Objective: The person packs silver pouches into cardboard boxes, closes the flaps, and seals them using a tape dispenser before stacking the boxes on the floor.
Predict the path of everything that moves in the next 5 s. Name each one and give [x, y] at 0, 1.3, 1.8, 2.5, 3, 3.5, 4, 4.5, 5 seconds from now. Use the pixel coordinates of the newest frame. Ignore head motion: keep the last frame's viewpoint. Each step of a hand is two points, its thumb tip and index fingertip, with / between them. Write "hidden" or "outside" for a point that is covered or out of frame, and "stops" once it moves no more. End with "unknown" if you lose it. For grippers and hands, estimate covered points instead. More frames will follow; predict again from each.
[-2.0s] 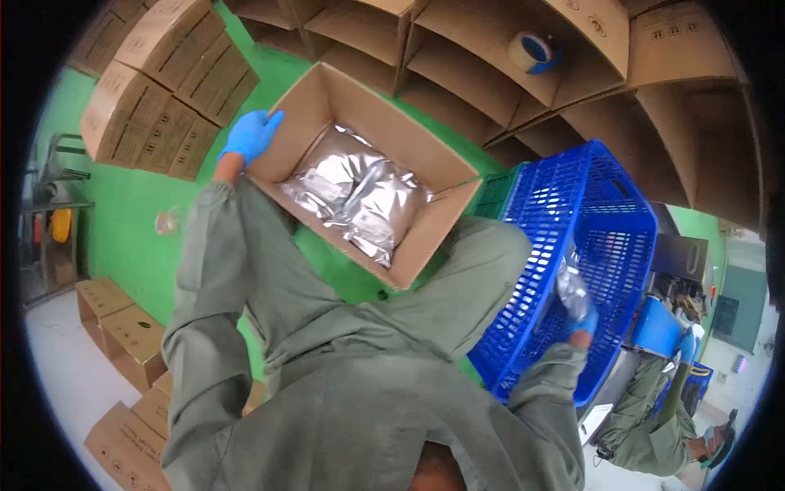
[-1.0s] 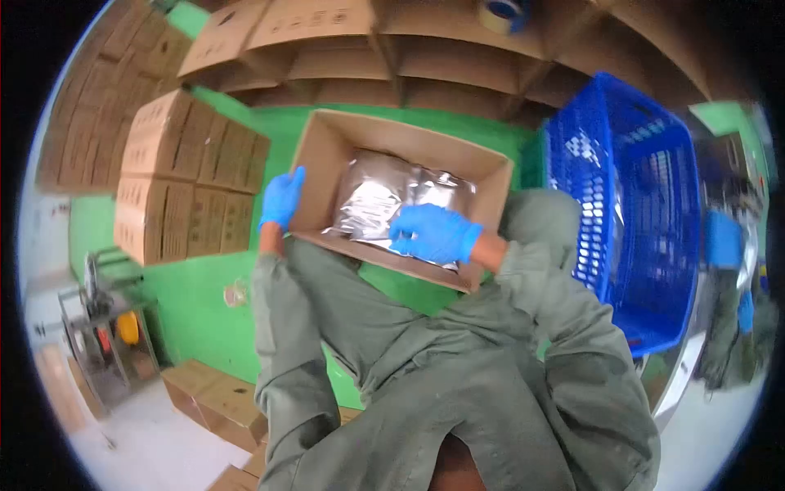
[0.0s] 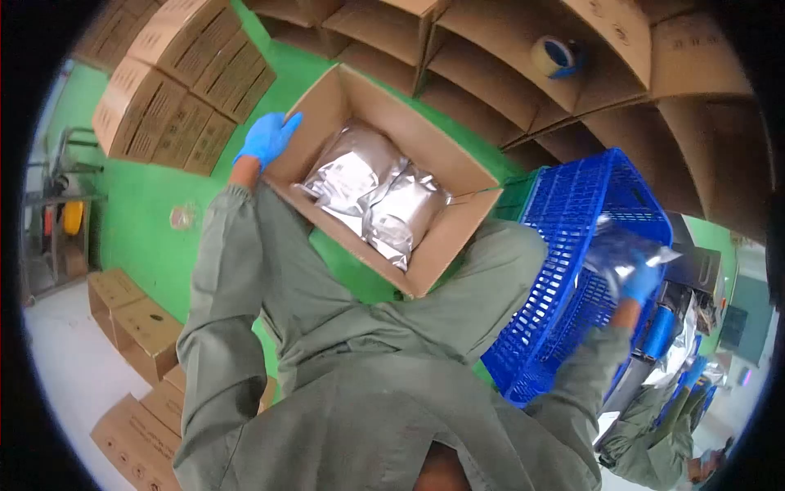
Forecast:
cardboard box: [378, 182] [362, 175] [377, 179] [380, 194] [369, 180] [364, 192] [373, 183] [359, 182] [358, 177]
silver foil pouch: [623, 254] [401, 216] [401, 216] [401, 216] hidden hidden hidden hidden hidden
silver foil pouch: hidden [558, 292] [585, 290] [405, 92] [343, 167] stops
silver foil pouch: hidden hidden hidden hidden hidden [559, 282] [663, 240] [426, 151] [396, 204]
right hand: [627, 257]/[642, 251] [575, 326]/[566, 326] [598, 298]/[596, 294] [435, 76]/[437, 51] [601, 236]/[599, 236] [554, 305]/[542, 299] [672, 288]/[693, 285] [407, 207]/[421, 172] [346, 230]/[348, 197]

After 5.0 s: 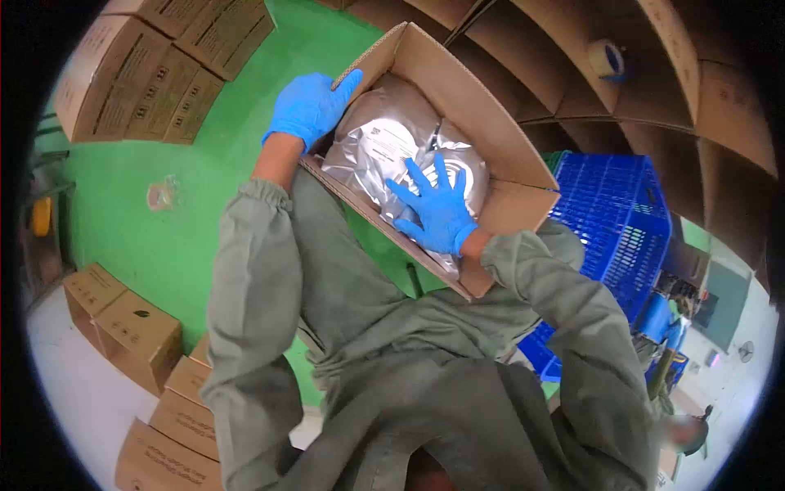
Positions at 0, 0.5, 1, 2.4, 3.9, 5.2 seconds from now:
cardboard box: [427, 160] [423, 144] [446, 146] [439, 135] [398, 122] [400, 124]
blue tape dispenser with tape roll: [607, 60] [607, 60] [607, 60] [607, 60] [607, 60] [575, 132]
left hand: [362, 77]/[327, 103] [363, 74]/[332, 100] [362, 80]/[339, 92] [420, 190]/[386, 132] [427, 152]/[428, 119] [423, 157]/[428, 121]
right hand: [402, 218]/[402, 179] [387, 194]/[379, 155] [336, 150]/[358, 107] [516, 108]/[525, 91] [438, 122]/[461, 91] [582, 128]/[593, 115]

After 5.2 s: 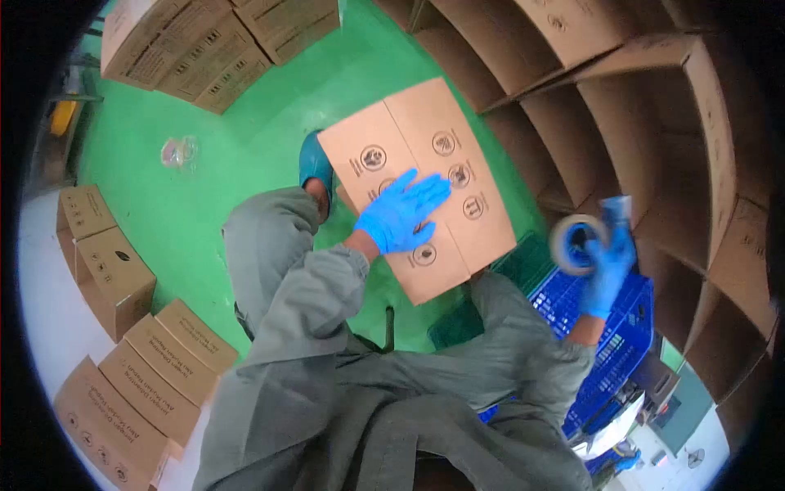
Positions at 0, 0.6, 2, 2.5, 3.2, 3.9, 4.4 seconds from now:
cardboard box: [417, 188] [415, 194] [429, 193] [460, 228] [436, 201] [435, 197] [428, 193]
blue tape dispenser with tape roll: [586, 241] [468, 258] [439, 199] [471, 296] [453, 273] [632, 203] [646, 176]
left hand: [430, 222]/[447, 188] [443, 215]/[451, 190] [433, 106]/[420, 81] [484, 281]/[505, 253] [475, 263]/[469, 253] [464, 337]/[460, 319] [436, 106]/[400, 110]
right hand: [594, 239]/[609, 228] [452, 280]/[489, 236] [442, 210]/[446, 197] [475, 308]/[480, 288] [460, 277]/[463, 271] [647, 213]/[637, 213] [561, 230]/[571, 233]

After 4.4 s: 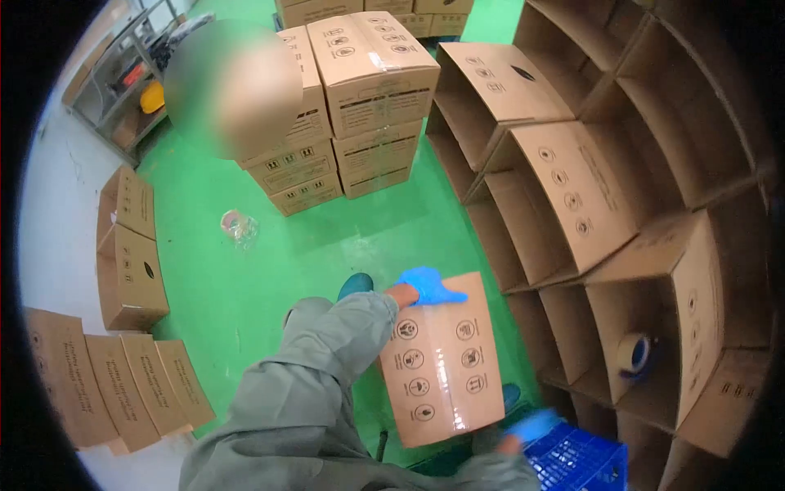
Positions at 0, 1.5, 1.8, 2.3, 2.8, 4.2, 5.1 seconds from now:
cardboard box: [439, 360] [368, 20] [360, 28] stops
cardboard box: [558, 203] [558, 203] [551, 191] [427, 343] [447, 369] [445, 374] [454, 374]
silver foil pouch: hidden hidden hidden hidden outside [481, 354] [422, 341]
left hand: [464, 299]/[436, 290] [401, 18]/outside [426, 128]/[466, 101] [366, 394]/[385, 398] [398, 434]/[413, 428] [420, 463]/[422, 458] [422, 465]/[428, 462]
right hand: [546, 405]/[555, 408] [536, 228]/[557, 205] [558, 217]/[568, 201] [545, 379]/[551, 365] outside [501, 414]/[533, 385] outside

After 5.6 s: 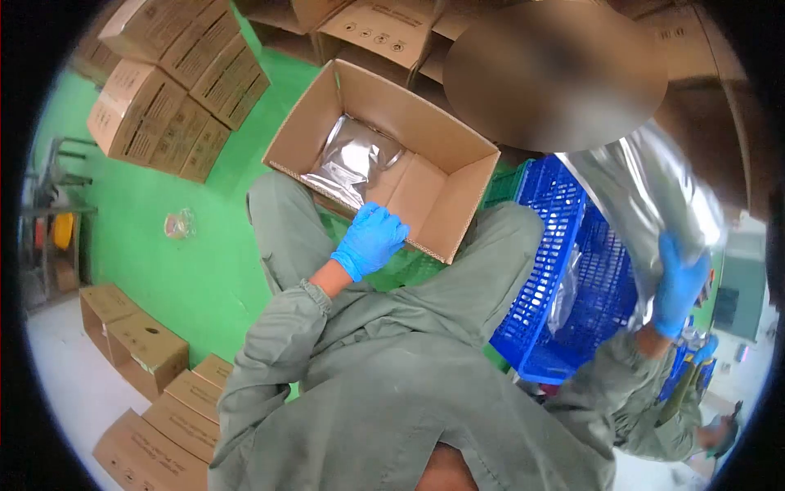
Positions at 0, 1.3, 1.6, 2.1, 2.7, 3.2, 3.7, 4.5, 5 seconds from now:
cardboard box: [383, 162] [390, 162] [382, 165] [387, 165] [406, 167] [384, 165] [380, 174] [409, 166] [382, 166]
silver foil pouch: [644, 203] [407, 194] [407, 194] [407, 194] [407, 194] [407, 194] hidden hidden hidden
silver foil pouch: hidden [564, 265] [622, 220] [347, 132] [354, 160] [354, 160] [354, 160] [354, 160] hidden
silver foil pouch: hidden hidden hidden hidden [544, 283] [612, 255] [437, 97] [404, 193] [404, 193]
silver foil pouch: hidden hidden hidden hidden hidden hidden hidden [557, 277] [587, 270]
left hand: [396, 244]/[399, 233] [392, 242]/[388, 232] [390, 246]/[389, 232] [404, 264]/[419, 238] [407, 255]/[413, 241] [405, 257]/[407, 244] [406, 257]/[415, 240] [407, 252]/[419, 238] [406, 254]/[405, 244]
right hand: [661, 234]/[673, 216] [572, 269]/[563, 268] [634, 242]/[651, 235] [387, 162]/[396, 141] [560, 316]/[550, 316] [613, 260]/[632, 260] [554, 106]/[553, 74] [562, 315]/[564, 315] [599, 266]/[604, 265]

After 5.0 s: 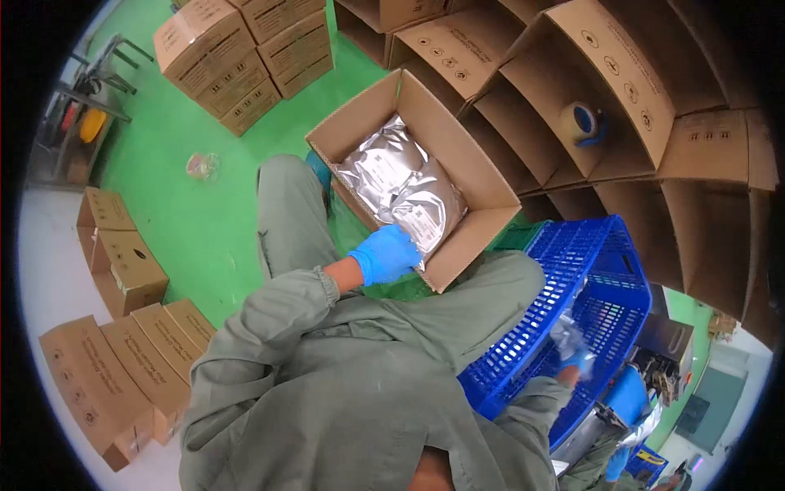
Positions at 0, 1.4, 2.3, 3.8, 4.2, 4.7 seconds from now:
cardboard box: [412, 180] [440, 193] [422, 184] [409, 185] [367, 188] [403, 178]
silver foil pouch: [570, 341] [379, 159] [379, 159] hidden hidden hidden
silver foil pouch: hidden [544, 343] [555, 339] [402, 161] hidden hidden
left hand: [406, 270]/[409, 260] [407, 269]/[423, 260] [406, 268]/[414, 258] [374, 179]/[352, 146] [395, 224]/[360, 167] [395, 224]/[373, 168]
right hand: [583, 341]/[588, 341] [527, 366]/[523, 361] [559, 355]/[556, 350] [401, 236]/[416, 222] [420, 93]/[452, 61] [408, 146]/[438, 120]

